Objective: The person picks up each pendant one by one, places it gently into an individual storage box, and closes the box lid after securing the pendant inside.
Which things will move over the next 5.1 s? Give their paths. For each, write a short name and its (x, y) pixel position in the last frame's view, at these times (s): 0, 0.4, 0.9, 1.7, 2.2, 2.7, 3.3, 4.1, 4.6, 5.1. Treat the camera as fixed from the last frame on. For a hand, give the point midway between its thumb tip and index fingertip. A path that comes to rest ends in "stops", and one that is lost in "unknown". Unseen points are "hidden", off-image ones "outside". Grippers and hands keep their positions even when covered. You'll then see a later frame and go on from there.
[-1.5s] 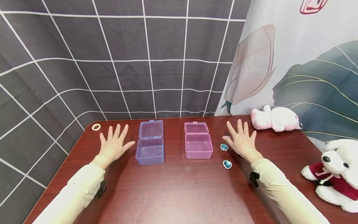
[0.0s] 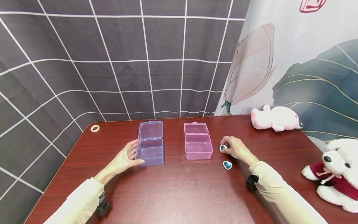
turquoise gem pendant: (223, 148) (223, 149) (207, 132) (142, 157) (143, 163) stops
turquoise gem pendant: (227, 165) (227, 165) (227, 165) (227, 165) (227, 165) (227, 165) (228, 165) (225, 174) (160, 152) (143, 148)
right hand: (225, 149) (225, 149) (208, 133) (144, 157) (144, 160) (156, 142) (227, 162) (225, 175) (165, 152) (145, 147)

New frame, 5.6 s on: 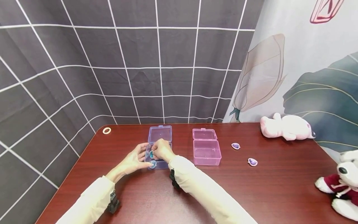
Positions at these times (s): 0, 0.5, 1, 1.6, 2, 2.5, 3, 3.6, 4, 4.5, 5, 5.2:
purple gem pendant: (252, 162) (252, 162) (252, 162) (252, 162) (252, 162) (253, 161) (253, 162) (220, 147) (204, 152) (200, 159) (200, 161) (201, 162)
left hand: (152, 155) (152, 155) (151, 154) (192, 150) (200, 150) stops
right hand: (155, 154) (156, 155) (169, 144) (241, 144) (256, 156) (254, 159) (254, 161) (222, 146) (205, 151) (203, 159) stops

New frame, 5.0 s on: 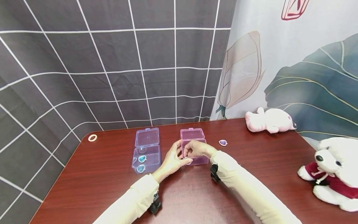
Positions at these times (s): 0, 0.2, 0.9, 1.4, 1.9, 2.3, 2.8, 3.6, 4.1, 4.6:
purple gem pendant: (223, 143) (223, 143) (223, 143) (223, 143) (219, 142) (201, 139) (188, 149) (187, 152) stops
right hand: (190, 159) (190, 157) (222, 141) (225, 143) (221, 141) (202, 138) (191, 148) (190, 152) (193, 150) (209, 134)

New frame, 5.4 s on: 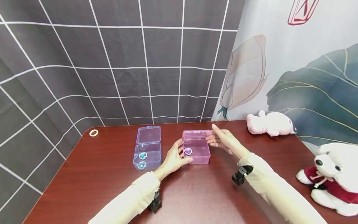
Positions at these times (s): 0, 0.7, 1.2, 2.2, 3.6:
left hand: (190, 150) (190, 148) (188, 147) (140, 155) unknown
right hand: (210, 132) (208, 147) (209, 146) (165, 131) unknown

